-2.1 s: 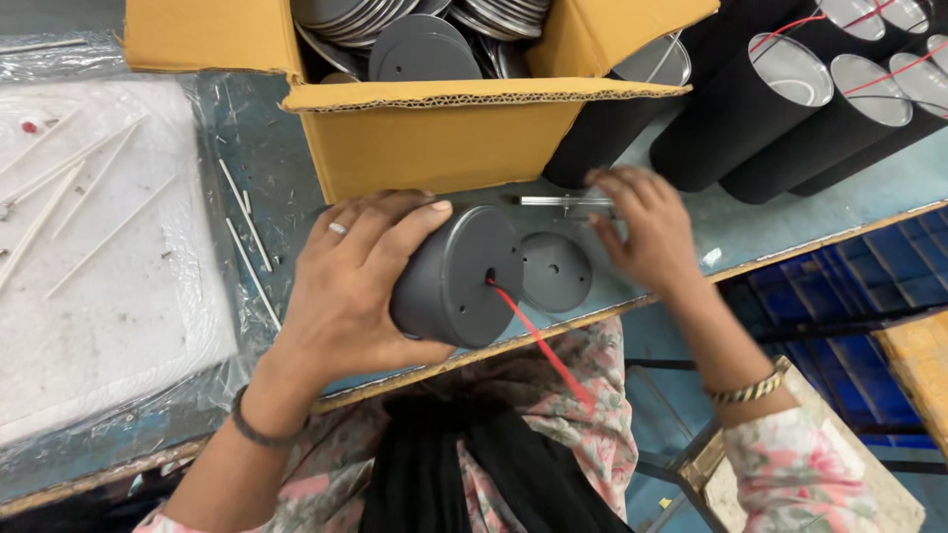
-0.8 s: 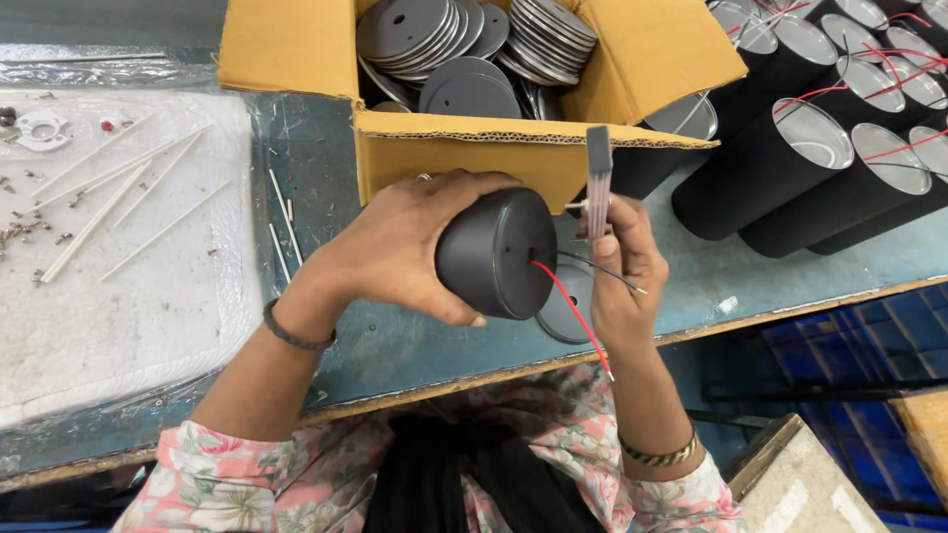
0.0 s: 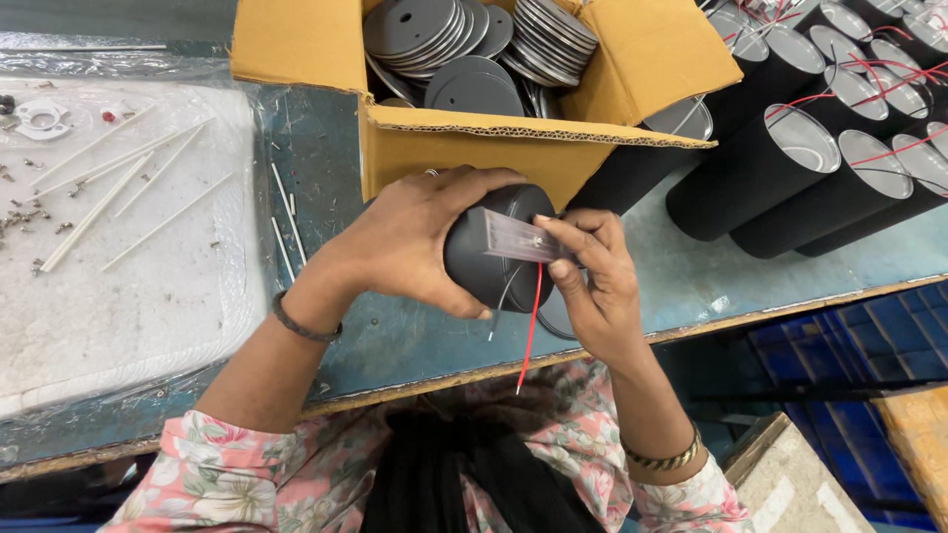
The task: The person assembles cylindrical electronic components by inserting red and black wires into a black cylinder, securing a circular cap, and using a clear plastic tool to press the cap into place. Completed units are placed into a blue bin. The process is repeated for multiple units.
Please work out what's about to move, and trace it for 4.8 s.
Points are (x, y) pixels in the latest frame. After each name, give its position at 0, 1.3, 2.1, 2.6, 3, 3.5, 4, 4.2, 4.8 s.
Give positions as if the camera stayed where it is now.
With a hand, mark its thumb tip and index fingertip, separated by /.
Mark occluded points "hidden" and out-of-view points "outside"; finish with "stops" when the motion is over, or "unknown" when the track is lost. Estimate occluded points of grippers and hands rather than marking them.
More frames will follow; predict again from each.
black cylinder with wires: (477, 249) (463, 304) (456, 287) (446, 270) (443, 268) (449, 278) (446, 300) (469, 314) (442, 302)
round black cap with holes: (518, 249) (567, 321) (508, 288) (502, 271) (499, 269) (507, 278) (544, 321) (572, 345) (510, 315)
clear plastic bar tool: (536, 241) (579, 297) (529, 291) (518, 291) (512, 283) (522, 288) (567, 346) (571, 370) (518, 353)
left hand: (481, 313)/(516, 179) (523, 331)/(551, 292) (478, 349)/(471, 222) (483, 340)/(469, 200) (484, 339)/(460, 200) (477, 339)/(467, 210) (499, 373)/(515, 271) (523, 350)/(557, 306) (483, 358)/(467, 254)
right hand: (547, 262)/(544, 223) (579, 275)/(571, 281) (518, 326)/(522, 269) (517, 298)/(522, 245) (506, 296)/(519, 243) (509, 307)/(529, 254) (562, 318)/(594, 237) (580, 334)/(612, 259) (531, 360)/(516, 338)

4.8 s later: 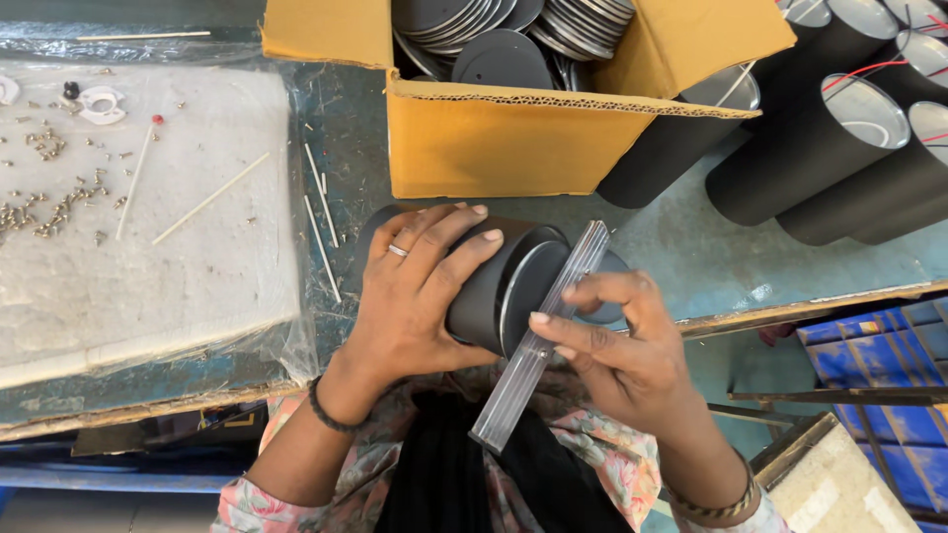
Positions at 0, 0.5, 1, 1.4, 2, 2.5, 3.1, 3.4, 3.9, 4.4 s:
black cylinder with wires: (467, 281) (465, 272) (467, 270) (470, 263) (467, 262) (475, 266) (468, 277) (467, 272) (463, 268) (488, 244)
round black cap with holes: (535, 296) (535, 273) (528, 275) (528, 266) (524, 260) (547, 270) (543, 289) (537, 279) (545, 275) (571, 244)
clear plastic bar tool: (542, 335) (534, 301) (525, 310) (524, 301) (520, 295) (541, 272) (562, 249) (545, 244) (568, 236) (593, 202)
left hand: (507, 339)/(491, 233) (511, 330)/(494, 220) (506, 329)/(495, 209) (504, 325)/(495, 195) (504, 313)/(487, 189) (512, 325)/(509, 206) (520, 336)/(511, 228) (509, 325)/(494, 217) (522, 327)/(540, 290) (538, 322)/(557, 254)
right hand: (555, 342)/(540, 319) (535, 283)/(535, 271) (524, 314)/(521, 290) (522, 304)/(520, 274) (518, 298)/(517, 267) (543, 300)/(555, 245) (546, 280)/(596, 217) (527, 280)/(556, 241) (556, 244)/(578, 182) (578, 219)/(603, 164)

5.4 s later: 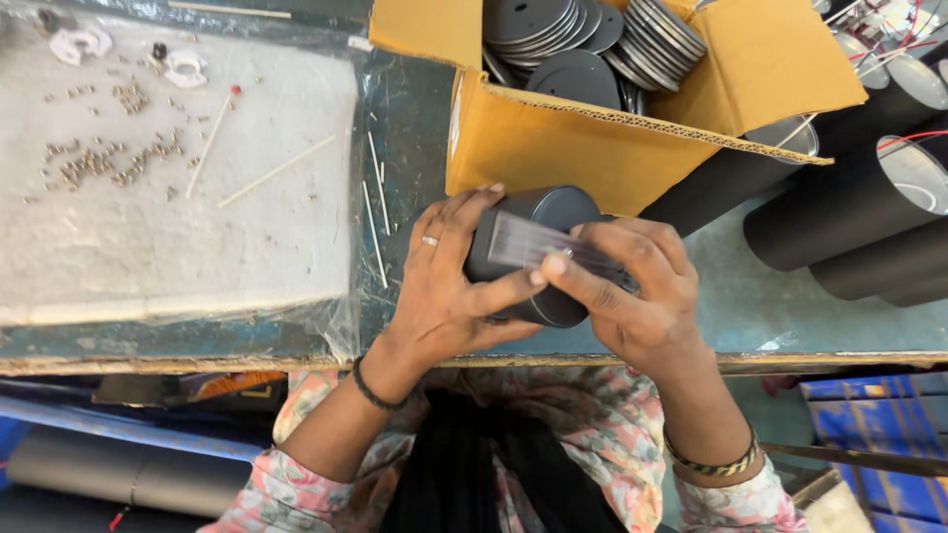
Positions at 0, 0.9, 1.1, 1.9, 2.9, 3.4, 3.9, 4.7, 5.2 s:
black cylinder with wires: (504, 255) (492, 261) (498, 257) (490, 269) (516, 264) (539, 226) (545, 275) (559, 225) (560, 230)
round black cap with holes: (563, 256) (539, 276) (549, 272) (556, 288) (586, 275) (580, 208) (580, 272) (609, 202) (628, 210)
clear plastic bar tool: (563, 253) (529, 309) (546, 280) (591, 294) (633, 261) hidden hidden hidden hidden
left hand: (537, 326)/(542, 271) (521, 334)/(493, 255) (531, 327)/(498, 231) (538, 317)/(552, 306) (543, 335)/(575, 290) (558, 290)/(548, 207) (536, 327)/(571, 209) (565, 283)/(563, 163) (570, 288)/(562, 177)
right hand: (574, 274)/(545, 256) (547, 296)/(518, 312) (552, 291)/(549, 261) (580, 280)/(626, 165) (623, 276)/(635, 231) unknown

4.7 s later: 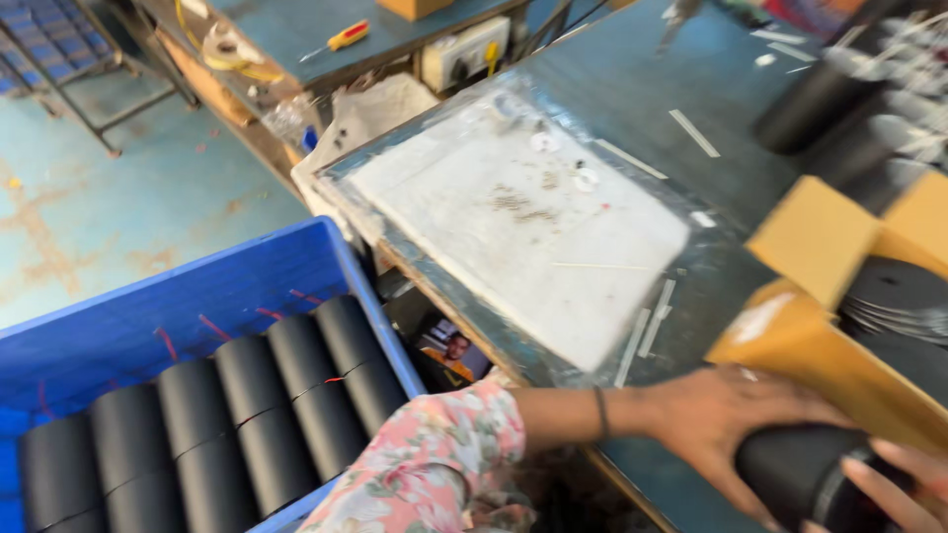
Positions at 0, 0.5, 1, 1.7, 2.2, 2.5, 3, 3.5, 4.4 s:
black cylinder with wires: (792, 466) (789, 471) (765, 485) (748, 495) (740, 490) (733, 481) (732, 465) (688, 474) (753, 444)
round black cap with holes: (864, 492) (880, 519) (836, 528) outside outside (803, 528) (804, 514) (766, 527) (826, 475)
left hand: (760, 522)/(838, 418) (762, 532)/(826, 428) outside/(808, 434) outside/(791, 453) outside/(815, 454) outside/(817, 451) (722, 532)/(797, 437) outside/(723, 440) (745, 511)/(806, 398)
right hand: (798, 503)/(838, 455) (810, 509)/(824, 494) outside/(827, 496) outside/(819, 496) outside/(806, 495) (736, 528)/(801, 486) (746, 514)/(809, 474) outside/(762, 481) (780, 492)/(825, 454)

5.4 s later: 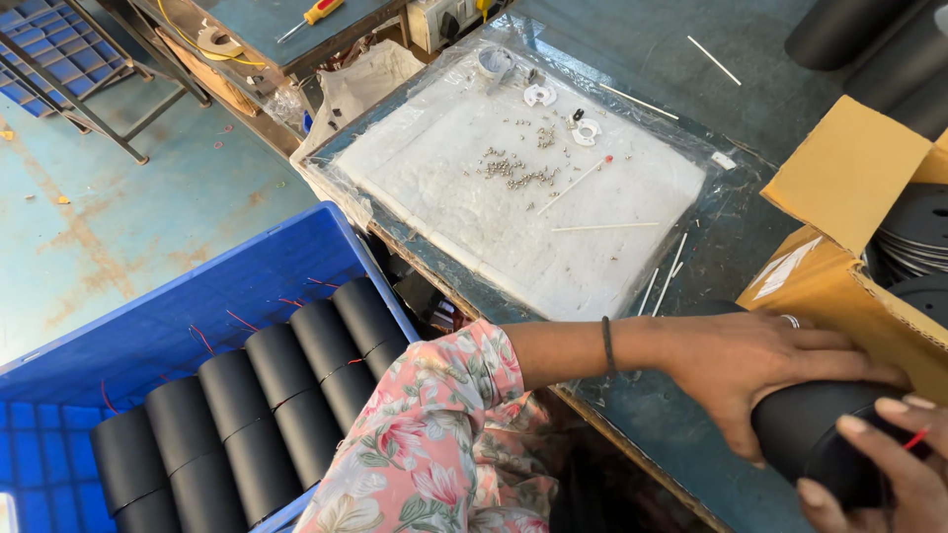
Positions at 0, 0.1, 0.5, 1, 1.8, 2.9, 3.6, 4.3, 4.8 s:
black cylinder with wires: (792, 412) (796, 409) (788, 410) (733, 406) (783, 402) (807, 429) (808, 445) (688, 419) (727, 405)
round black cap with holes: (874, 456) (882, 454) (883, 452) (831, 477) (852, 462) (912, 493) outside (729, 457) (783, 435)
left hand: (749, 458)/(895, 374) (761, 462)/(896, 369) (773, 481)/(888, 366) (744, 492)/(830, 394) (758, 457)/(861, 370) (796, 511)/(902, 394) outside/(928, 444) (674, 479)/(718, 366) (705, 469)/(780, 355)
right hand: (801, 472)/(860, 430) (812, 473)/(873, 426) (829, 473)/(889, 417) (809, 483)/(852, 431) outside (856, 506)/outside outside outside outside

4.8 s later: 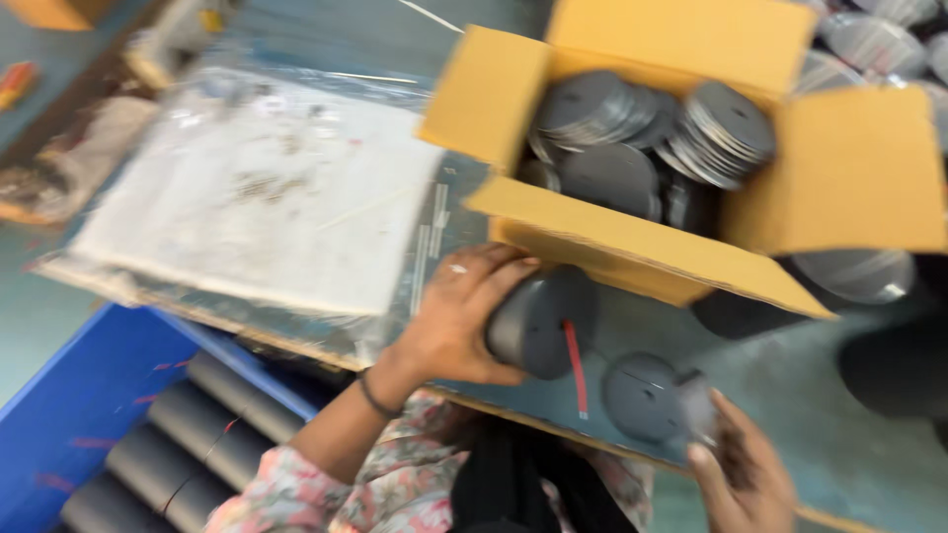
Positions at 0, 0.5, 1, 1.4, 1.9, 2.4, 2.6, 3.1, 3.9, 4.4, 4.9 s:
black cylinder with wires: (515, 317) (517, 319) (496, 314) (500, 322) (503, 323) (498, 333) (500, 339) (491, 339) (502, 333) (496, 322) (494, 320)
round black cap with holes: (561, 321) (561, 316) (530, 312) (548, 342) (548, 340) (549, 354) (550, 359) (538, 355) (543, 353) (535, 340) (534, 333)
clear plastic bar tool: (708, 422) (713, 276) (661, 291) (592, 304) (574, 298) (580, 321) (568, 336) (554, 322) (539, 389) (524, 370) (527, 358)
left hand: (526, 375)/(529, 259) (520, 378)/(548, 247) (528, 382)/(500, 247) (530, 400)/(535, 268) (535, 393)/(540, 259) (538, 413)/(534, 280) (534, 416)/(533, 288) (525, 416)/(529, 280) (506, 409)/(568, 287) (512, 389)/(552, 272) (517, 396)/(542, 264)
right hand: (701, 443)/(719, 399) (691, 287)/(708, 247) (641, 317)/(646, 279) (582, 348)/(602, 284) (566, 335)/(583, 278) (568, 355)/(589, 301) (555, 369)/(578, 311) (535, 365)/(563, 312) (553, 389)/(517, 372) (543, 381)/(522, 342) (531, 368)/(540, 324)

